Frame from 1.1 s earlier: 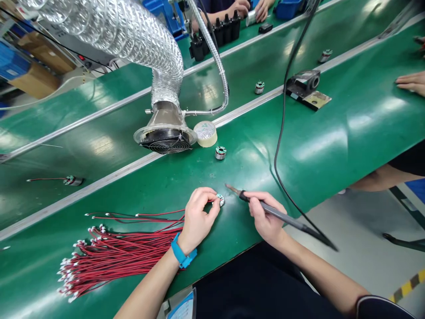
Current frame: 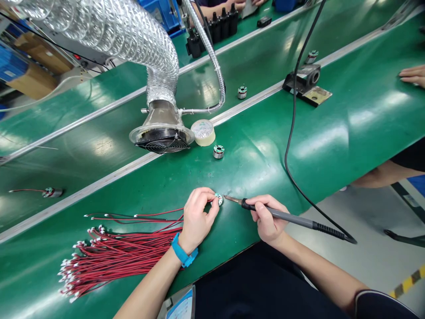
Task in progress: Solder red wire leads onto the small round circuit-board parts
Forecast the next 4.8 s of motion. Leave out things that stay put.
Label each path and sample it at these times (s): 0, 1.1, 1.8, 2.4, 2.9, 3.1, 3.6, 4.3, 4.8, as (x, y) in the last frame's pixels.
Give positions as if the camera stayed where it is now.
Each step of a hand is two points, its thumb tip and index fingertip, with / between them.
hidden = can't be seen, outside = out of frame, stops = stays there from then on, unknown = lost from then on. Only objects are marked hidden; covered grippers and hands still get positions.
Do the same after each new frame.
soldering iron: (272, 213) (270, 209) (265, 206) (263, 205) (254, 191) (239, 174) (224, 157) (224, 170) (220, 188)
round circuit-board part: (218, 199) (218, 195) (222, 195) (221, 194) (200, 194) (153, 194) (108, 143) outside outside
round circuit-board part: (218, 152) (218, 152) (218, 152) (218, 152) (218, 152) (218, 152) (217, 151) (215, 167) (210, 185)
red wire lead: (173, 211) (174, 207) (175, 208) (175, 210) (160, 216) (117, 213) (71, 168) outside outside
red wire lead: hidden hidden hidden hidden hidden hidden hidden (112, 226) (141, 227)
left hand: (216, 198)/(217, 203) (216, 199)/(216, 204) (216, 200)/(217, 204) (225, 205)/(218, 191) (224, 207)/(221, 199) (198, 201)/(196, 191) (128, 150)/(130, 145) (164, 219)/(164, 223) (153, 218)/(153, 224)
right hand: (257, 203)/(245, 204) (255, 200)/(244, 200) (250, 197)/(243, 191) (250, 196)/(243, 188) (244, 185)/(238, 173) (227, 168)/(224, 154) (214, 157)/(215, 139) (212, 172)/(210, 155) (207, 189)/(205, 172)

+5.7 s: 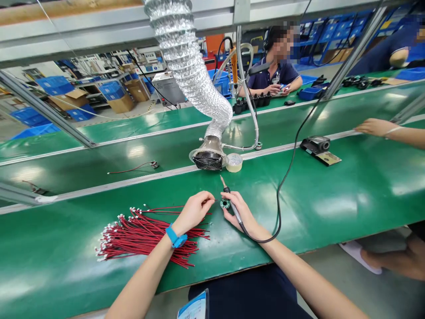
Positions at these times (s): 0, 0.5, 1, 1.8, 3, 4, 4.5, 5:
soldering iron: (233, 206) (229, 208) (257, 217) (255, 216) (259, 214) hidden hidden (259, 200)
round circuit-board part: (225, 204) (220, 202) (220, 203) (222, 201) (229, 195) (152, 147) (135, 157) (135, 157)
red wire lead: (176, 208) (181, 207) (185, 209) (188, 206) (195, 199) (136, 139) (105, 176) (105, 176)
left hand: (214, 201)/(214, 204) (218, 202)/(217, 206) (219, 204)/(218, 209) (220, 203)/(218, 208) (220, 203)/(219, 207) (169, 163)/(165, 157) (146, 165)/(140, 162) (194, 160)/(194, 153)
right hand: (226, 209)/(221, 194) (220, 210)/(218, 195) (245, 210)/(237, 210) (242, 208)/(234, 209) (248, 204)/(239, 204) unknown

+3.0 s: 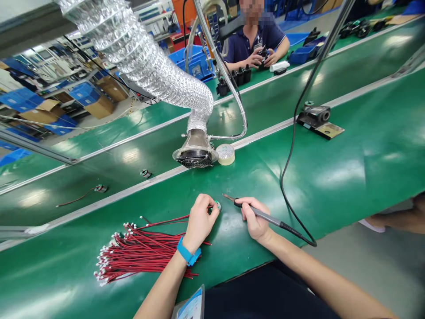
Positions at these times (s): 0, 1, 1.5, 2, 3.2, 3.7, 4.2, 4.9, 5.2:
soldering iron: (258, 212) hidden hidden (256, 195) (269, 162) (252, 200) (226, 215) (233, 223) (231, 222)
round circuit-board part: (216, 206) (85, 158) (72, 211) stops
round circuit-board part: (145, 174) (145, 174) (145, 174) (145, 174) (145, 174) (145, 174) (173, 199) (209, 231) (211, 229)
round circuit-board part: (309, 105) (309, 105) (309, 105) (309, 105) (259, 153) (259, 170) stops
red wire lead: (177, 219) (90, 156) (66, 209) (66, 209) (66, 209) (66, 209) (66, 209) (66, 209) hidden
red wire lead: hidden hidden hidden hidden hidden (173, 223) (171, 227) (170, 232) (171, 233)
left hand: (215, 204)/(214, 209) (155, 168)/(149, 161) (130, 175)/(123, 173) (181, 160)/(180, 152) (242, 197)/(237, 188) (196, 217)/(195, 218) (209, 216)/(208, 218) (212, 216)/(213, 219) (217, 218)/(217, 222)

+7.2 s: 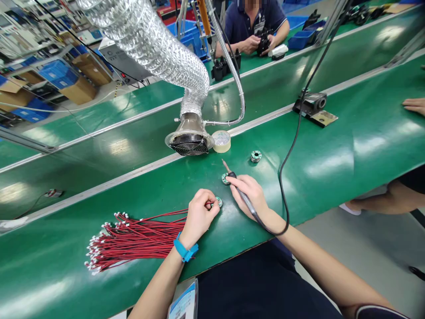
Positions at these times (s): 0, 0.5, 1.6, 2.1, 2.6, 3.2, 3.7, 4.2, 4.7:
soldering iron: (243, 195) (238, 195) (232, 193) (232, 194) (243, 201) (263, 208) (262, 206) (268, 201) (253, 119)
round circuit-board part: (218, 202) (221, 201) (131, 159) stops
round circuit-board part: (226, 178) (228, 188) (226, 190) (222, 192) (220, 199) (222, 196) (224, 196) (226, 194) (227, 192)
round circuit-board part: (315, 82) (315, 82) (315, 82) (315, 82) (315, 82) (315, 82) (315, 82) (315, 82) (248, 115)
red wire lead: (177, 212) (180, 210) (107, 164) stops
red wire lead: hidden hidden (174, 206) (171, 212) (179, 218) (183, 215) (185, 214) (188, 212) (188, 211)
left hand: (216, 202)/(216, 206) (217, 202)/(217, 203) (183, 180)/(182, 178) (210, 193)/(209, 196) (221, 196)/(220, 202) stops
right hand: (233, 188)/(224, 180) (231, 193)/(222, 179) (227, 194)/(218, 183) (224, 197)/(217, 181) (232, 199)/(228, 186) (249, 200)/(240, 203) (248, 198)/(240, 200) (255, 192)/(245, 194) (247, 120)/(247, 107)

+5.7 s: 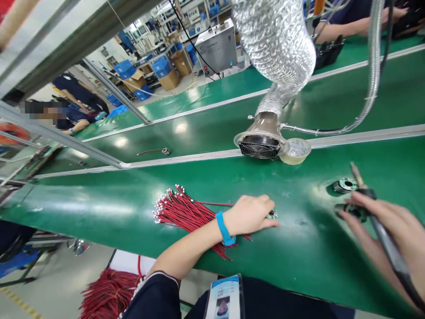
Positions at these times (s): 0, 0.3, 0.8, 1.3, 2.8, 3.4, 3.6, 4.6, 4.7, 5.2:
soldering iron: (382, 232) (323, 248) (319, 248) (313, 244) (363, 294) (357, 285) (357, 284) (322, 231) (317, 235) (319, 238)
round circuit-board part: (272, 214) (212, 142) (219, 155) stops
round circuit-board part: (344, 186) (344, 186) (344, 186) (344, 186) (344, 186) (344, 186) (344, 186) (306, 218) (300, 225) (301, 227)
round circuit-board part: (355, 211) (315, 235) (317, 238) (319, 239) (308, 231) (306, 229) (306, 229) (302, 228) (303, 228) (275, 213)
red wire lead: (219, 205) (211, 187) (198, 161) stops
red wire lead: hidden hidden hidden (217, 212) (246, 218) (247, 217) (247, 217) (248, 216) (248, 216) (224, 204)
left hand: (280, 228)/(269, 211) (212, 146)/(211, 143) (225, 165)/(222, 168) (246, 221)/(249, 223) (284, 220)/(280, 226) (281, 221)/(281, 226) (281, 221)/(282, 226) (282, 221)/(281, 226) (282, 221)/(281, 226) (271, 218)/(271, 208)
right hand: (345, 217)/(355, 192) (305, 237)/(303, 218) (297, 235)/(301, 216) (292, 235)/(299, 215) (333, 263)/(319, 254) (328, 256)/(316, 248) (329, 257)/(317, 248) (307, 224)/(311, 203) (302, 231)/(305, 210) (298, 231)/(307, 212)

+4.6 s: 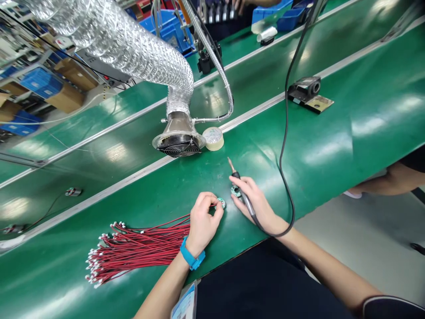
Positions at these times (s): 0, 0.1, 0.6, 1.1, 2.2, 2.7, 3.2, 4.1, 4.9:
soldering iron: (244, 195) (242, 200) (244, 201) (242, 202) (241, 207) (238, 204) (235, 204) (269, 219) (269, 218)
round circuit-board part: (236, 191) (235, 198) (236, 199) (235, 199) (233, 200) (227, 201) (224, 201) stops
round circuit-board part: (221, 203) (222, 203) (202, 202) (137, 158) (93, 180) stops
red wire lead: (181, 218) (181, 218) (153, 221) hidden (63, 208) stops
red wire lead: hidden hidden hidden hidden (149, 235) (171, 219) (170, 219) (180, 213) (181, 212)
left hand: (220, 203)/(220, 207) (220, 203)/(220, 208) (212, 205)/(210, 197) (141, 159)/(139, 154) (185, 217)/(186, 222) (216, 204)/(217, 202) (212, 204)/(214, 205) (221, 200)/(221, 206) (221, 201)/(221, 206)
right hand: (235, 195)/(230, 178) (235, 202)/(229, 185) (234, 203)/(230, 186) (232, 202)/(228, 186) (231, 206)/(226, 191) (227, 207)/(223, 188) (223, 208)/(220, 188) (254, 211)/(246, 212) (254, 210)/(246, 210)

